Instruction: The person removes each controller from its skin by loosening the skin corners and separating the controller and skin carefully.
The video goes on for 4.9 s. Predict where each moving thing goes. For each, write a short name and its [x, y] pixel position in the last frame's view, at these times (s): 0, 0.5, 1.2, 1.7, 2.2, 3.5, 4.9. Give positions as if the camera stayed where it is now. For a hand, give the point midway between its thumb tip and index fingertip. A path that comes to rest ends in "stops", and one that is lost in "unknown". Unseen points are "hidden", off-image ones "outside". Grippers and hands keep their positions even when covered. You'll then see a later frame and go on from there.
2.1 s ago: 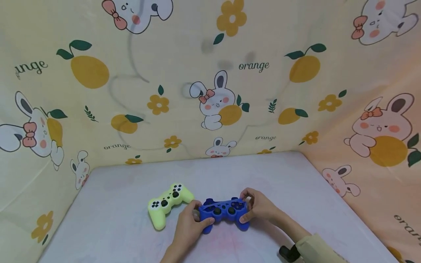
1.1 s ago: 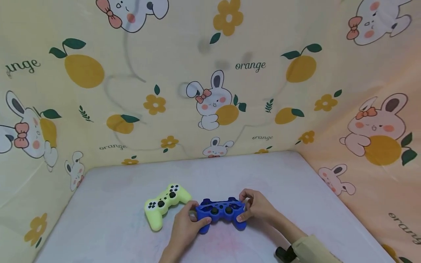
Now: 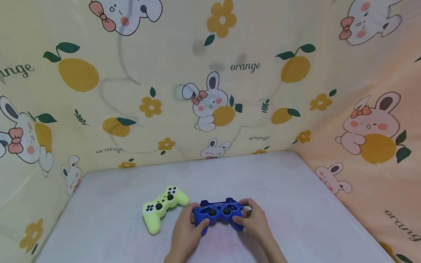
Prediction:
right hand: [240, 210] [240, 211] [240, 211] [241, 214] [240, 211] [228, 205] [231, 215]

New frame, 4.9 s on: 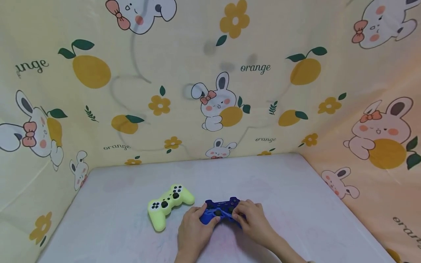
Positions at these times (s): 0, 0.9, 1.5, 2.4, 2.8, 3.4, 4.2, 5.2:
left hand: [216, 209] [216, 210] [216, 210] [223, 208] [223, 210] [222, 219] [213, 216] [212, 219]
right hand: [237, 215] [236, 206] [239, 208] stops

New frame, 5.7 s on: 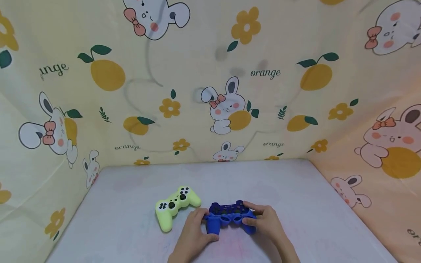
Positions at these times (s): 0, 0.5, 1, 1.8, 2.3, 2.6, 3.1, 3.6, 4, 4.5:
left hand: [219, 225] [218, 229] [219, 227] [217, 216] [219, 219] [219, 222] [220, 223] [221, 225] stops
right hand: [246, 211] [246, 211] [251, 220] [252, 219] [254, 216] [254, 217] [254, 218] [255, 220] [256, 223] [259, 225]

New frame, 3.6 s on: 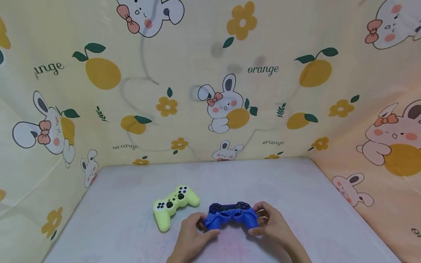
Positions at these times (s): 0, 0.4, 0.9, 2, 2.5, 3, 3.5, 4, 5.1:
blue silicone controller skin: [232, 215] [232, 216] [233, 218] [235, 222] [235, 223] [238, 228] [239, 230] [239, 230] [236, 223]
left hand: [219, 225] [218, 225] [220, 228] [222, 230] [224, 231] [227, 232] [227, 233] [227, 232] [221, 222]
right hand: [254, 220] [255, 223] [258, 225] [260, 227] [257, 226] [259, 229] [261, 231] [261, 231] [257, 214]

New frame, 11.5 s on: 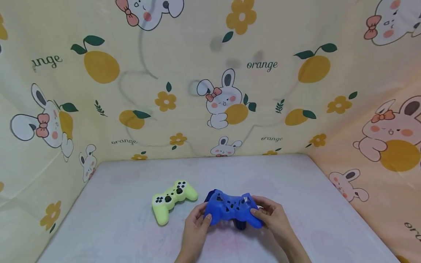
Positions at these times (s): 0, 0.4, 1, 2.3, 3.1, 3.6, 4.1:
blue silicone controller skin: [233, 208] [236, 209] [249, 207] [281, 207] stops
left hand: [214, 208] [216, 209] [229, 211] [268, 211] [251, 204] [209, 196] [207, 197]
right hand: [254, 204] [256, 203] [270, 198] [298, 200] [301, 196] [267, 201] [253, 203]

